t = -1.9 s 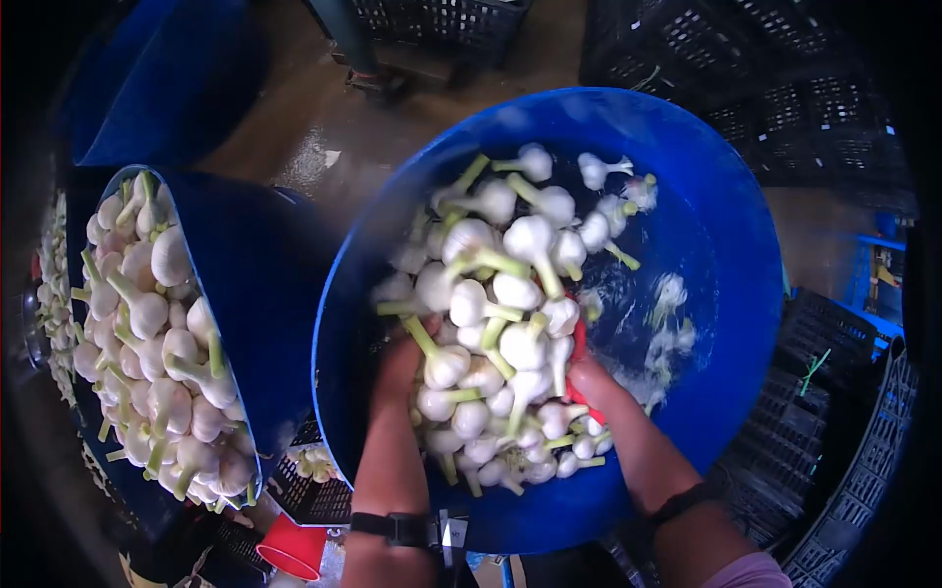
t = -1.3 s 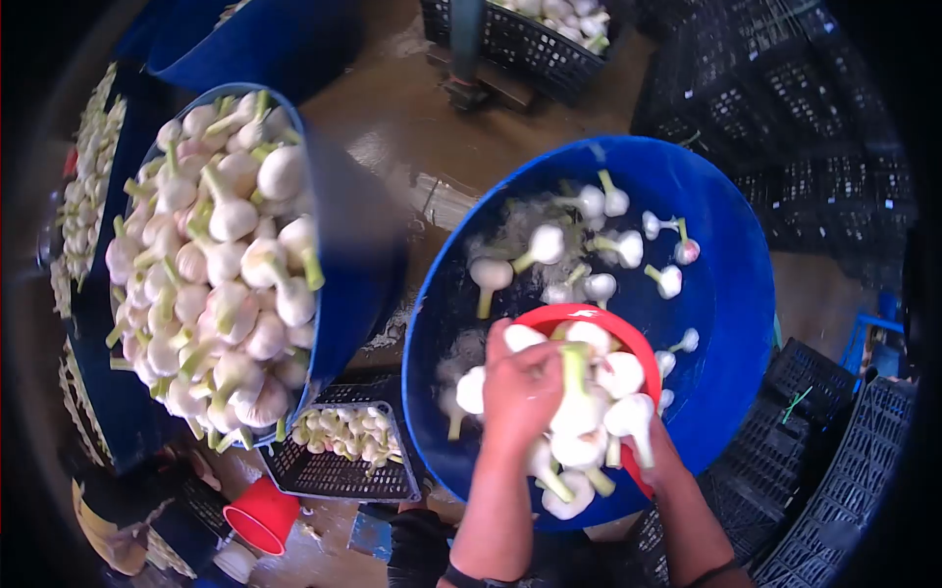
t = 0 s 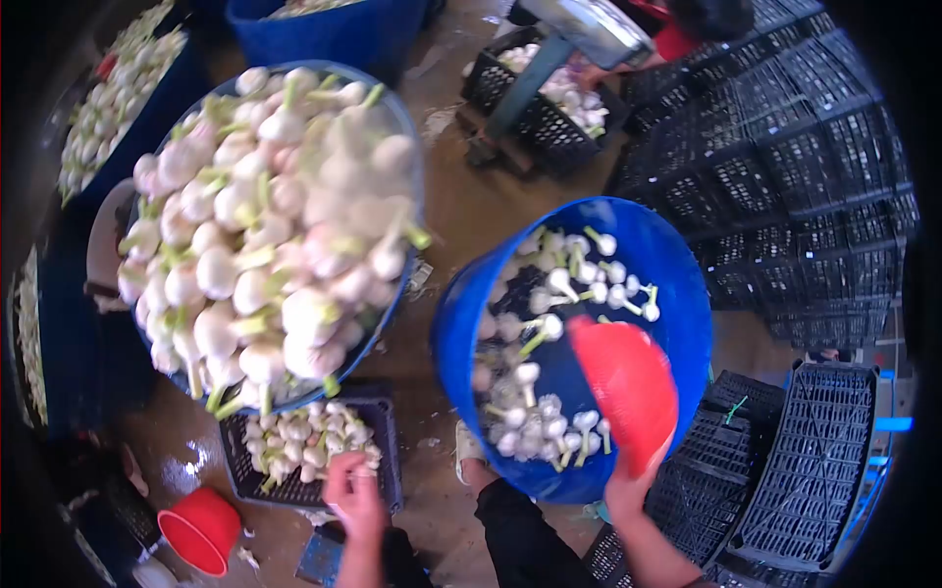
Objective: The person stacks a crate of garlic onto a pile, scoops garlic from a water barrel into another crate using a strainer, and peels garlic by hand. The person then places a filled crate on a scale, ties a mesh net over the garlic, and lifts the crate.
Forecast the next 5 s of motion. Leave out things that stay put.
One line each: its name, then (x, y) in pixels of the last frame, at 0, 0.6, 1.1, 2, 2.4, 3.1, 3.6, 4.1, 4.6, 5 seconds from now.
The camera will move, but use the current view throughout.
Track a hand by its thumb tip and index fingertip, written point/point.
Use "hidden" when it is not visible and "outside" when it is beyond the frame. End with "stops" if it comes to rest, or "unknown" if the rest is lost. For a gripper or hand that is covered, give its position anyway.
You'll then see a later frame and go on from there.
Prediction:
red plastic strainer: (627, 385) (630, 305) (528, 299) (577, 362) (553, 393) (493, 443) (633, 285) (617, 372) (537, 402) (517, 374)
scoopful of garlic bulbs: hidden (610, 295) (514, 305) (581, 370) (581, 385) (314, 440) hidden hidden hidden hidden
scoopful of garlic bulbs: hidden hidden hidden hidden hidden hidden (604, 352) (604, 352) (552, 363) (547, 357)
left hand: (362, 458)/(364, 451) (600, 252)/(595, 229) (562, 267)/(543, 246) (623, 323)/(602, 308) (624, 406)/(588, 348) (359, 456)/(347, 450) (541, 301)/(510, 287) (535, 346)/(514, 354) (511, 340)/(504, 340) (544, 333)/(514, 309)
right hand: (629, 433)/(655, 411) (620, 329)/(636, 321) (529, 330)/(523, 329) (612, 402)/(599, 387) (599, 454)/(592, 419) (486, 484)/(519, 444) (663, 309)/(662, 277) (637, 387)/(640, 365) (537, 417)/(526, 417) (536, 405)/(525, 402)

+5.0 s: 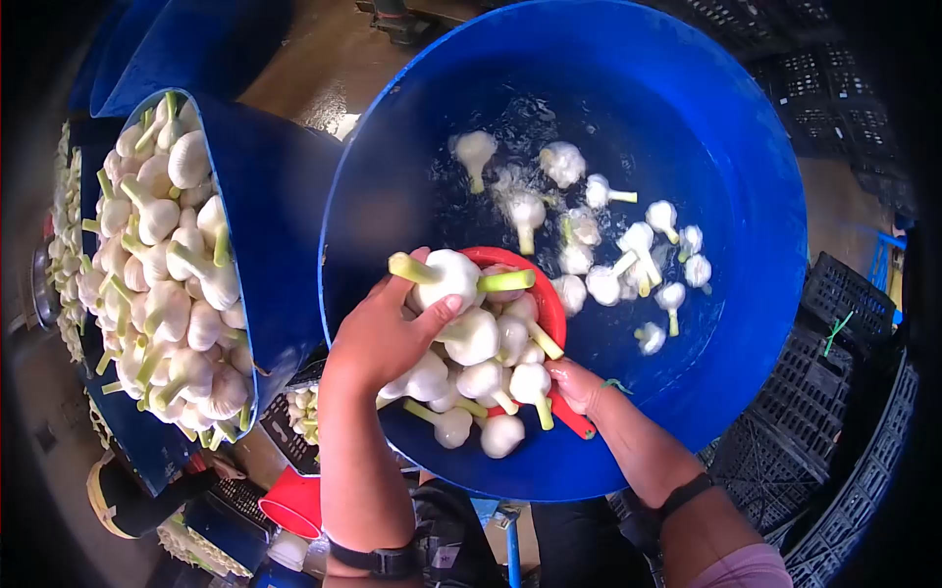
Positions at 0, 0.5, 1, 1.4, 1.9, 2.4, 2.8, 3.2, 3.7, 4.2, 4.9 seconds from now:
red plastic strainer: (500, 316) (604, 349) (363, 475) (341, 445) (677, 304) (571, 136) (553, 256) (521, 454) (336, 470) hidden hidden
black plastic crate of garlic: (299, 419) (299, 419) (299, 419) (299, 419) (299, 419) (299, 419) (299, 419) (299, 419) (299, 419) (317, 422) (347, 520)
purple-tinged garlic bulb: hidden hidden hidden hidden hidden hidden hidden hidden (298, 427) (298, 427) (372, 550)
scoopful of garlic bulbs: (471, 335) (537, 369) (322, 502) (321, 426) hidden hidden hidden hidden hidden hidden hidden
scoopful of garlic bulbs: hidden hidden hidden hidden (459, 182) (531, 143) (511, 249) (484, 440) (292, 440) hidden hidden
left hand: (456, 295)/(418, 256) (500, 330)/(449, 279) (243, 521)/(230, 481) (297, 440)/(299, 434) (354, 420)/(341, 415) (367, 315)/(359, 299) (495, 300)/(431, 255) (336, 501)/(326, 460) (273, 462)/(282, 453) (260, 417)/(268, 418) (374, 565)/(385, 562)
right hand: (532, 358)/(519, 353) (628, 398)/(606, 394) (396, 529)/(395, 492) (366, 478)/(363, 456) (650, 392)/(702, 371) (591, 181)/(611, 155) (588, 329)/(575, 328) (521, 532)/(527, 481) (359, 519)/(366, 500) (376, 432)/(389, 420) (264, 500)/(277, 501)

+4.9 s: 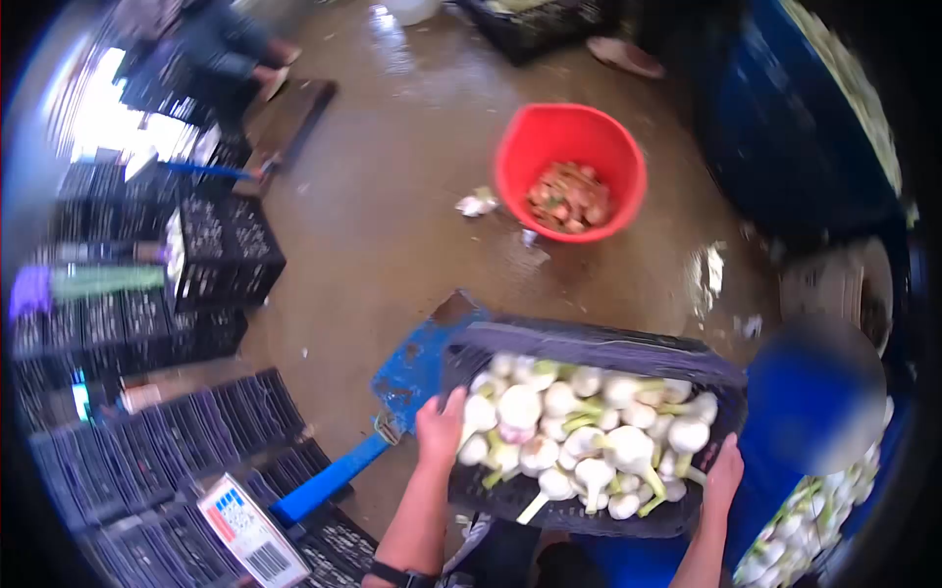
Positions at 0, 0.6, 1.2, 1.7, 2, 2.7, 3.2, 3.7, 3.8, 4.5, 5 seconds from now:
black plastic crate of garlic: (589, 429) (433, 399) stops
purple-tinged garlic bulb: (515, 431) (426, 460) (433, 460) (433, 460) (433, 460) (433, 460) (451, 494) (471, 530) (476, 515) (428, 493) (422, 483)
white garlic bulb: hidden hidden hidden hidden hidden hidden hidden (414, 386) (414, 386) (409, 378) (377, 405)
left hand: (462, 388)/(454, 397) (409, 492)/(434, 493) (430, 523)/(434, 528) (432, 507)/(428, 509) (427, 505)/(427, 505) (426, 470)/(415, 473) (426, 461)/(415, 456) (450, 540)/(455, 531) (450, 530)/(458, 520) (402, 502)/(407, 487) (391, 476)/(395, 464)
right hand: (731, 431)/(712, 448) (344, 317)/(376, 309) (344, 390)/(349, 386) (342, 390)/(346, 387) (396, 352)/(398, 351) (472, 427)/(474, 419) (427, 416)/(402, 403) (437, 461)/(413, 439) (446, 460)/(421, 438) (410, 377)/(409, 361) (384, 414)/(367, 387)

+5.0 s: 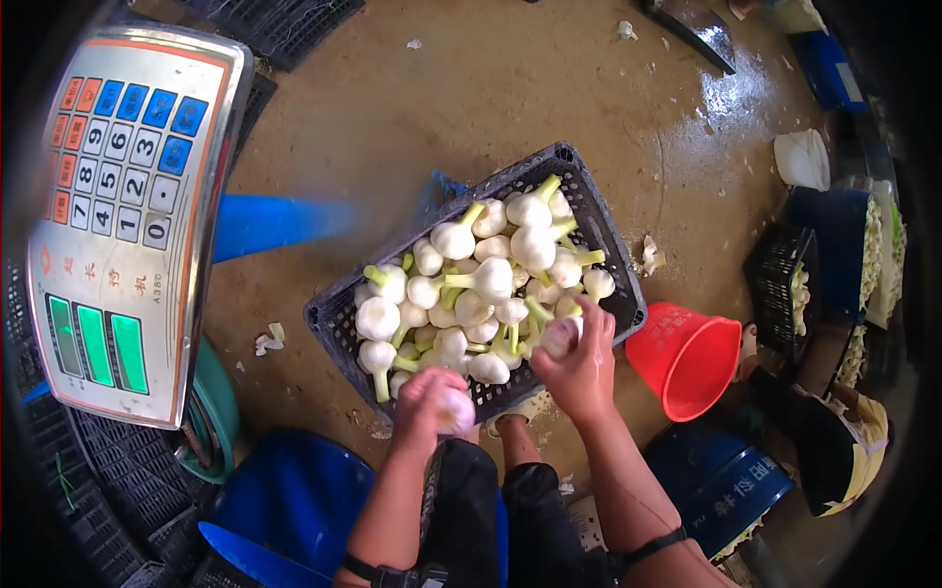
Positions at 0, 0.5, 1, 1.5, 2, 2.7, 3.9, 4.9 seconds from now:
purple-tinged garlic bulb: (452, 412) (477, 494) (553, 504) hidden hidden (574, 496) hidden (512, 480)
white garlic bulb: (561, 337) (514, 457) (603, 475) (653, 457) (629, 444) (604, 448) (502, 329) (568, 447)
left hand: (450, 383)/(454, 364) (488, 446)/(509, 407) (607, 479)/(598, 433) (640, 474)/(651, 459) (618, 461)/(605, 463) (567, 451)/(590, 442) (515, 341)/(493, 305) (557, 457)/(564, 395)
right hand: (544, 342)/(572, 304) (545, 464)/(538, 442) (630, 470)/(623, 465) (673, 445)/(658, 450) (679, 448)/(685, 434) (687, 435)/(687, 404) (553, 309)/(552, 291) (617, 456)/(604, 447)

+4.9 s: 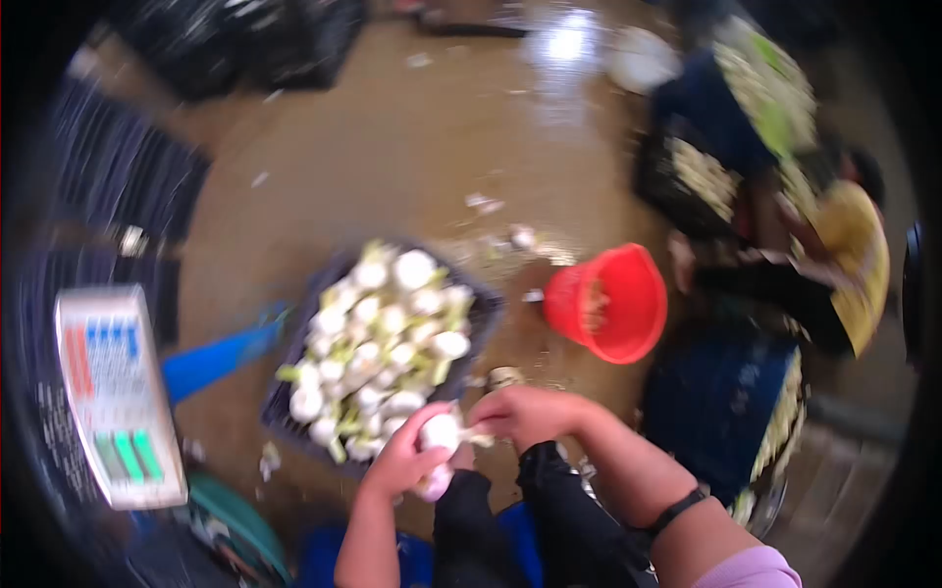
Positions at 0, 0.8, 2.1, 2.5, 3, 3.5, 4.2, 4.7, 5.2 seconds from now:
purple-tinged garlic bulb: (433, 479) (664, 483) (739, 477) hidden hidden hidden hidden hidden hidden
white garlic bulb: (439, 435) (673, 458) (744, 460) hidden hidden hidden hidden hidden hidden
small knife: hidden (704, 513) (657, 522) (703, 534) hidden hidden outside outside hidden
pair of white garlic bulbs: hidden hidden hidden hidden hidden outside outside (672, 584) outside
left hand: (446, 446)/(432, 397) (678, 453)/(673, 454) (742, 467)/(744, 453) (782, 464)/(794, 450) (682, 563)/(690, 557) outside outside outside/(675, 584) outside
right hand: (481, 426)/(474, 424) (696, 516)/(695, 516) (650, 527)/(638, 531) (689, 524)/(685, 525) (662, 581)/(654, 586) outside outside outside outside

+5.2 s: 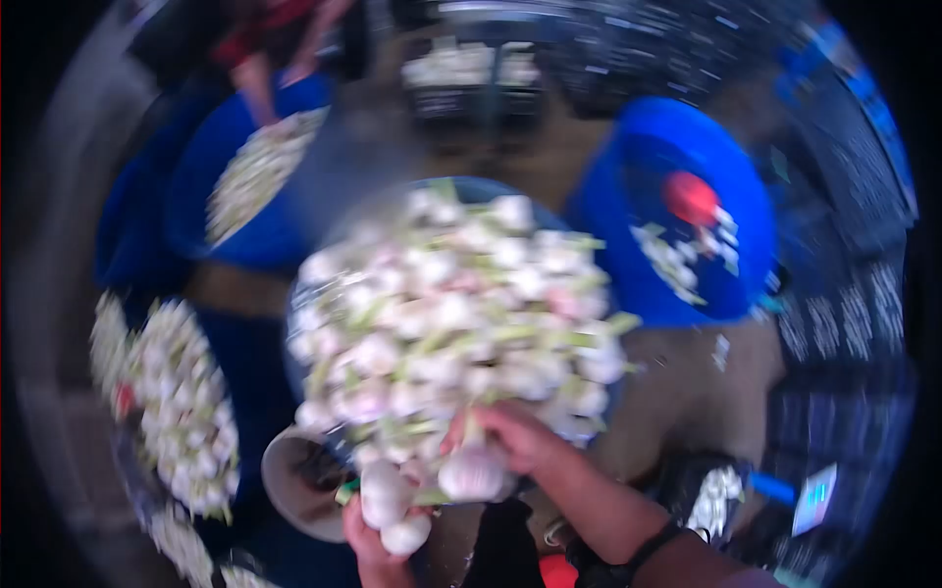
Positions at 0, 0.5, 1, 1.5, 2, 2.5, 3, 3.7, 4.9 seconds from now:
pair of white garlic bulbs: (391, 507) (697, 532) (718, 505) hidden hidden hidden hidden hidden hidden
handful of pinkish garlic bulbs: (474, 470) (668, 548) hidden hidden hidden hidden hidden hidden hidden
white garlic bulb with green stem: hidden hidden hidden hidden hidden (729, 512) (713, 541) (720, 546) (736, 541)
left hand: (346, 491)/(391, 464) (712, 514)/(706, 517) (732, 499)/(719, 486) (693, 493)/(692, 488) (728, 493)/(726, 484) (736, 501)/(733, 489) (717, 538)/(710, 540) (726, 543)/(727, 539) (738, 526)/(733, 530)
right hand: (478, 409)/(460, 434) (705, 541)/(698, 535) (682, 576)/(676, 577) outside (719, 536)/(729, 533) (726, 515)/(729, 512) (707, 554)/(706, 555) (711, 560)/(713, 553) (736, 555)/(736, 554)

